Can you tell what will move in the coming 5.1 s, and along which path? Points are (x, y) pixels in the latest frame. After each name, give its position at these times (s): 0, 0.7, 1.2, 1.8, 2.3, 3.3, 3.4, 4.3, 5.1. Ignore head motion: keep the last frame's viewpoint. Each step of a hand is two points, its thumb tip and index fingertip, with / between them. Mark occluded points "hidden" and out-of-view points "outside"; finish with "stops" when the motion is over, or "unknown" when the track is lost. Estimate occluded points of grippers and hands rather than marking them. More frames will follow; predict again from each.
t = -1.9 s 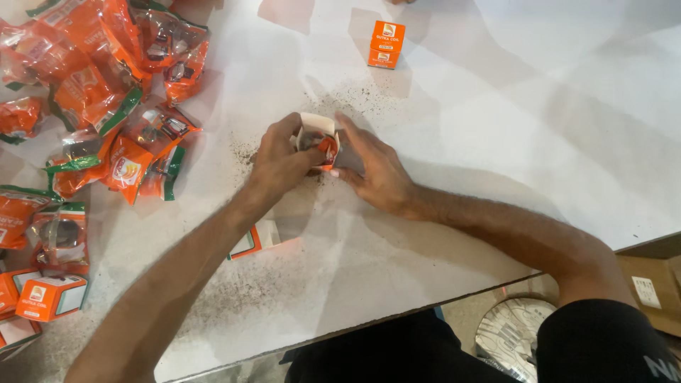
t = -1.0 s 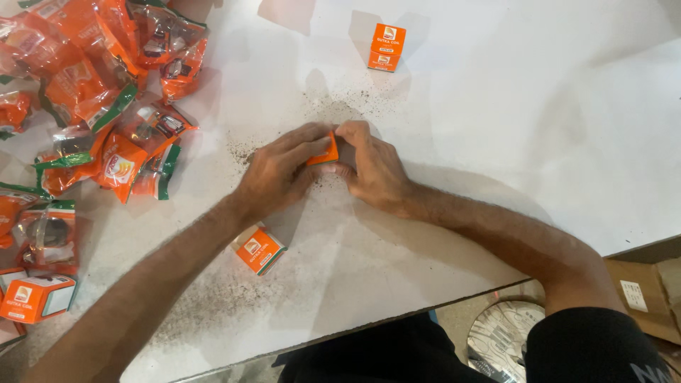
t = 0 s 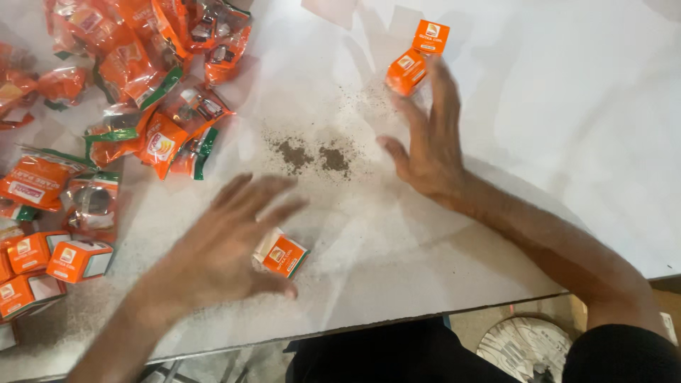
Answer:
small orange carton: (282, 254) (340, 167) (370, 172) (355, 162) (349, 166) (351, 166) (358, 120) (499, 16) (499, 16)
small orange carton: hidden hidden hidden hidden hidden hidden hidden (322, 116) (353, 155)
orange and green plastic packet: (196, 110) (208, 97) (349, 173) (356, 166) (343, 171) hidden hidden hidden hidden
orange and green plastic packet: hidden hidden hidden hidden hidden hidden hidden (234, 67) (316, 147)
left hand: (292, 290)/(302, 199) (215, 99)/(205, 56) (335, 193)/(335, 190) (344, 159)/(325, 129) (326, 158)/(335, 156) (340, 187)/(341, 170) (312, 157)/(308, 136) (299, 100)/(312, 84) (304, 164)/(311, 136)
right hand: (379, 136)/(398, 95) (348, 192)/(343, 152) (355, 196)/(351, 155) (354, 194)/(353, 156) (359, 188)/(347, 159) (355, 178)/(340, 140) (354, 139)/(349, 98) (340, 143)/(351, 79) (357, 183)/(360, 147)

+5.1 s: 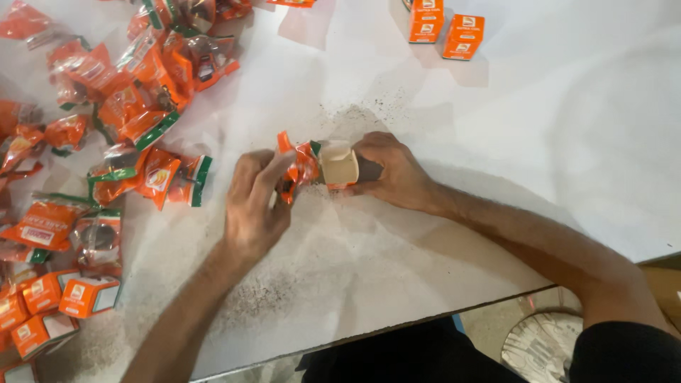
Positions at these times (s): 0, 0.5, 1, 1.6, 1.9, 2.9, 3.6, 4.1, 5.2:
small orange carton: (345, 168) (340, 168) (335, 171) (339, 176) (341, 176) outside outside outside hidden
small orange carton: hidden hidden hidden hidden hidden outside (375, 102) (352, 150) (337, 151)
orange and green plastic packet: (299, 165) (341, 169) hidden hidden hidden hidden hidden hidden hidden
orange and green plastic packet: outside outside outside outside outside outside (328, 28) (340, 153) (335, 153)
left hand: (293, 182)/(295, 154) (339, 177)/(337, 173) (331, 163)/(331, 158) (342, 191)/(340, 172) (343, 184)/(338, 177) outside (322, 50)/(340, 17) (336, 169)/(341, 148) (319, 143)/(338, 142)
right hand: (349, 195)/(348, 160) (344, 198)/(341, 159) (347, 195)/(341, 157) (349, 189)/(356, 159) (349, 192)/(345, 168) (364, 146)/(371, 101) (374, 127)/(381, 85) (346, 182)/(342, 145) (354, 174)/(342, 141)

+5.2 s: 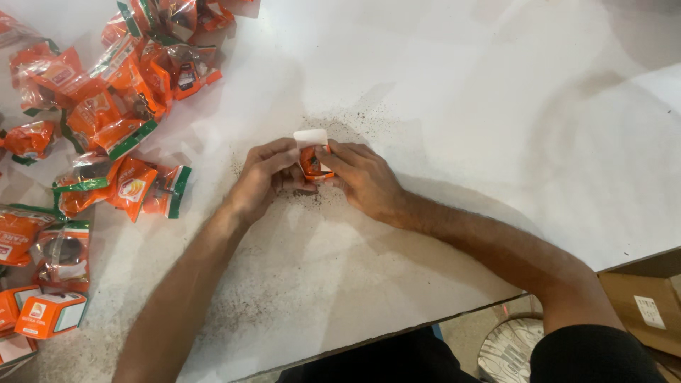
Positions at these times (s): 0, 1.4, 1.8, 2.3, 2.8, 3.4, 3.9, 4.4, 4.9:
small orange carton: (315, 160) (394, 69) (408, 55) stops
small orange carton: hidden hidden outside outside outside (335, 167) (321, 179) (327, 176) (312, 175)
orange and green plastic packet: (168, 191) (168, 191) (168, 191) (168, 191) (168, 191) (168, 191) (164, 105) (318, 179) (312, 179)
left hand: (297, 151)/(316, 151) (222, 192)/(189, 165) (196, 165)/(109, 128) outside outside (314, 162)/(314, 126) (178, 122)/(165, 98) (322, 194)/(322, 173) (306, 176)/(291, 154)
right hand: (331, 182)/(320, 150) (360, 139)/(372, 89) (354, 144)/(358, 95) (353, 146)/(351, 101) (348, 146)/(346, 106) (328, 195)/(328, 135) (331, 198)/(322, 160) (328, 202)/(323, 167) (323, 198)/(319, 153)

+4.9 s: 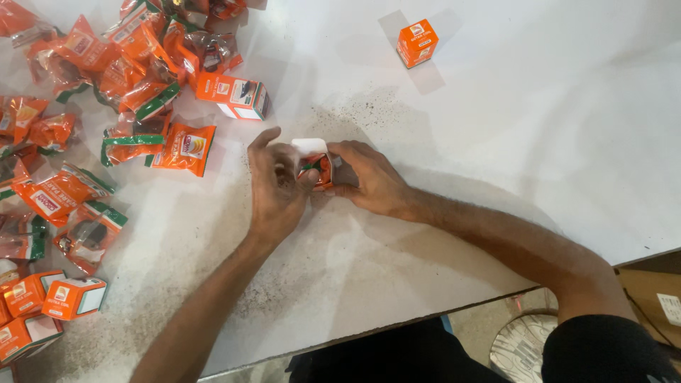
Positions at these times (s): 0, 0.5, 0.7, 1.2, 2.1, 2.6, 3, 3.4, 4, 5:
small orange carton: (316, 167) (317, 170) (319, 173) (323, 173) (367, 19) stops
small orange carton: (232, 96) (232, 96) (232, 96) (232, 96) (302, 151) (325, 160) (326, 156) (321, 154) (320, 159) (374, 74)
orange and green plastic packet: (185, 148) (185, 148) (185, 148) (185, 148) (185, 148) (264, 152) (324, 159) (319, 154) hidden hidden
left hand: (310, 168)/(295, 146) (303, 177)/(313, 166) (315, 165)/(317, 162) (325, 181)/(320, 170) (314, 169)/(303, 130) (270, 170)/(262, 148) (330, 171)/(324, 152) (323, 149)/(298, 134) (314, 151)/(316, 145) (299, 171)/(285, 144)
right hand: (328, 191)/(324, 144) (337, 188)/(321, 155) (338, 192)/(321, 160) (337, 188)/(336, 156) (337, 167)/(322, 128) (331, 183)/(330, 140) (334, 183)/(328, 142) (335, 181)/(332, 133) (339, 180)/(327, 152) (344, 112)/(357, 68)

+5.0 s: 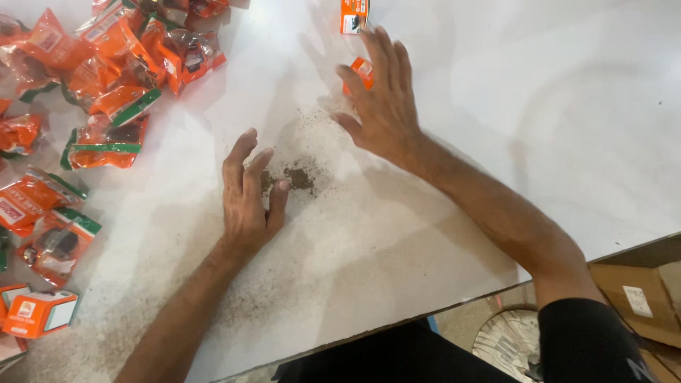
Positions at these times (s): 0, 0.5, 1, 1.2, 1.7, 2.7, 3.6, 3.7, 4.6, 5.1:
small orange carton: hidden hidden outside (325, 76) (347, 169) (324, 185) (318, 181) (319, 181) (337, 187) (410, 36)
small orange carton: hidden hidden hidden hidden hidden hidden hidden hidden (49, 104) (60, 95)
orange and green plastic packet: (124, 102) (124, 102) (124, 102) (124, 102) (170, 102) (324, 190) (316, 186) hidden hidden hidden
left hand: (284, 174)/(269, 146) (320, 201)/(310, 170) (157, 144)/(138, 122) (146, 135)/(79, 96) (215, 114)/(176, 94) (323, 196)/(318, 179) (298, 183)/(311, 160) (309, 172)/(315, 170) (332, 194)/(324, 201) (95, 119)/(36, 73)
right hand: (329, 114)/(341, 70) (418, 12)/outside outside (323, 107)/(339, 36) (348, 194)/(346, 133) (332, 209)/(322, 169) (337, 202)/(320, 170) (334, 202)/(318, 170) (340, 203)/(339, 169) (344, 161)/(352, 116)

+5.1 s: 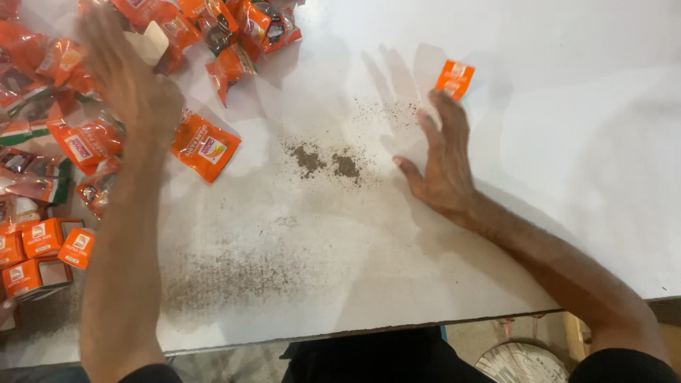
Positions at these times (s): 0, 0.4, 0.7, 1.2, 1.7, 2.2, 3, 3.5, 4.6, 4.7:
small orange carton: (144, 48) (350, 160) (355, 181) (379, 189) (368, 187) (358, 181) (351, 182) (351, 186) (345, 196) (344, 196)
orange and green plastic packet: (202, 146) (202, 146) (196, 131) (360, 195) (363, 192) (360, 181) (352, 180) hidden hidden (343, 198)
left hand: (164, 78)/(124, 25) (334, 190)/(328, 142) (202, 157)/(222, 123) (356, 191)/(345, 186) (338, 206)/(351, 186) (351, 178)/(352, 165) (345, 178)/(343, 173) (341, 185)/(346, 171) (322, 180)/(325, 173) (318, 171)/(329, 171)
right hand: (393, 156)/(414, 112) (329, 190)/(336, 140) (354, 201)/(356, 163) (363, 210)/(362, 173) (360, 209)/(358, 169) (360, 210)/(363, 157) (363, 204)/(358, 165) (362, 204)/(360, 178) (357, 209)/(358, 181) (355, 213)/(354, 192)

